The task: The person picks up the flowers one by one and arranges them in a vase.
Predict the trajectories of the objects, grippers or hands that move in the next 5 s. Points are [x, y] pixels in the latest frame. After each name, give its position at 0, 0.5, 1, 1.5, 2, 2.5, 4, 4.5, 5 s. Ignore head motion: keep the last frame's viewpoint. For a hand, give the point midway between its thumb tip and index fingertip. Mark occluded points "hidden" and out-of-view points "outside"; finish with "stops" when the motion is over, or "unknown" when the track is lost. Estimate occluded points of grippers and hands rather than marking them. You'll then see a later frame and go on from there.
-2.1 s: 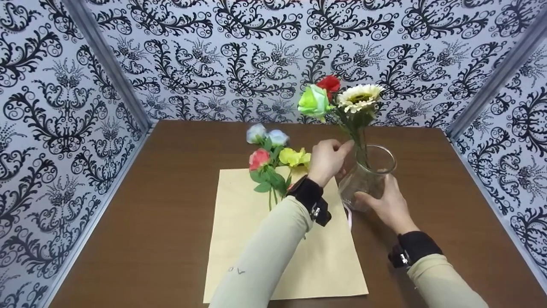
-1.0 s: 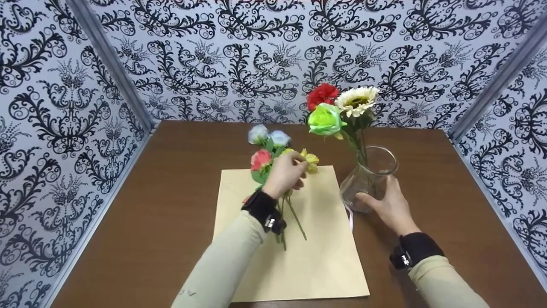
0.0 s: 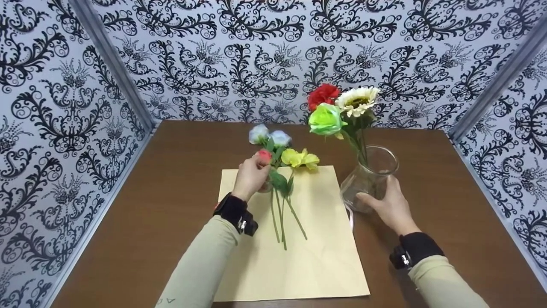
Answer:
pink rose: [269, 175] [269, 175] [269, 175] [269, 175] [268, 173] [267, 175] [264, 176] [264, 176] [272, 160]
left hand: [272, 169] [270, 179] [274, 188] [279, 194] [283, 191] [285, 198] [274, 191] [274, 195] [280, 183]

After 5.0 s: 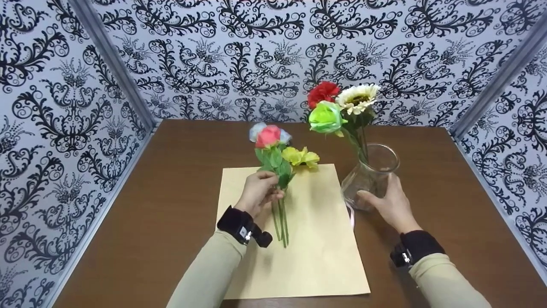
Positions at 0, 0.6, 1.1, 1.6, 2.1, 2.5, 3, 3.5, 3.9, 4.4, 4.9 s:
pink rose: [273, 158] [273, 148] [272, 144] [272, 140] [286, 133] [298, 129] [313, 131] [330, 129] [335, 135] [339, 141] [339, 135]
left hand: [281, 181] [289, 167] [295, 162] [302, 157] [318, 151] [329, 146] [341, 144] [352, 149] [358, 154] [361, 159] [361, 152]

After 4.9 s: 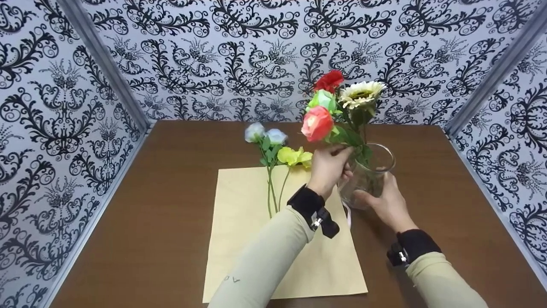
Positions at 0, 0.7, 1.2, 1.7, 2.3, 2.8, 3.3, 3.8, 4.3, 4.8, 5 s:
pink rose: [334, 134] [333, 134] [343, 146] [348, 148] stops
yellow flower: [292, 159] [292, 159] [292, 159] [292, 159] [292, 159] [292, 159] [292, 159] [292, 159] [301, 163] [308, 166] [314, 162]
left hand: [357, 151] [354, 154] [347, 163] [324, 166] [292, 169] [284, 174] [285, 177] [288, 184] [285, 195] [287, 201] [291, 200]

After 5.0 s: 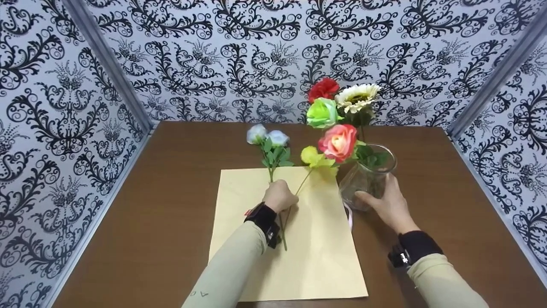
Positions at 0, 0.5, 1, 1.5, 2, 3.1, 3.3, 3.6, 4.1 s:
yellow flower: [315, 162] [309, 134] [302, 160] [287, 188] [285, 188] [285, 186] [285, 176] [288, 164] [288, 156]
left hand: [292, 201] [297, 187] [273, 203] [251, 220] [255, 213] [270, 199] [272, 193] [275, 183] [282, 175]

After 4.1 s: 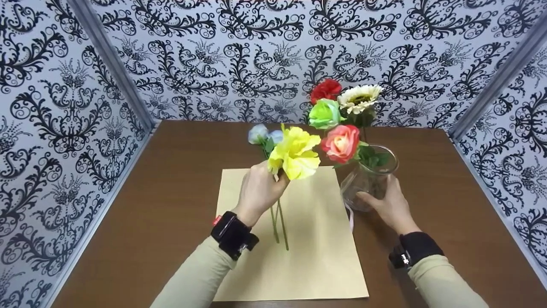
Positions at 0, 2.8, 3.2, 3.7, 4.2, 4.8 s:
yellow flower: [291, 156] [349, 155] [341, 140] [340, 137] [340, 139] [342, 142]
left hand: [284, 175] [346, 174] [346, 159] [353, 160] [350, 163] [311, 176]

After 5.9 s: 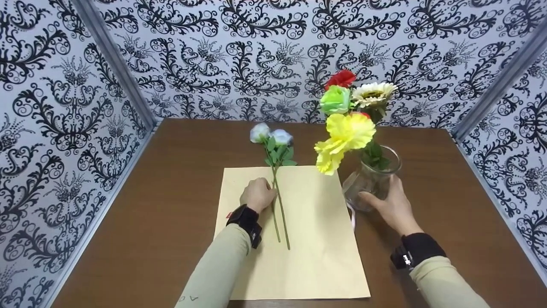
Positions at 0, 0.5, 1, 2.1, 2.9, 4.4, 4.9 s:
pale blue flower: [271, 152] [271, 152] [270, 153] [283, 148] [293, 201] [292, 208] [292, 210]
left hand: [272, 195] [269, 199] [279, 196] [263, 195] [237, 222] [262, 210] [266, 218]

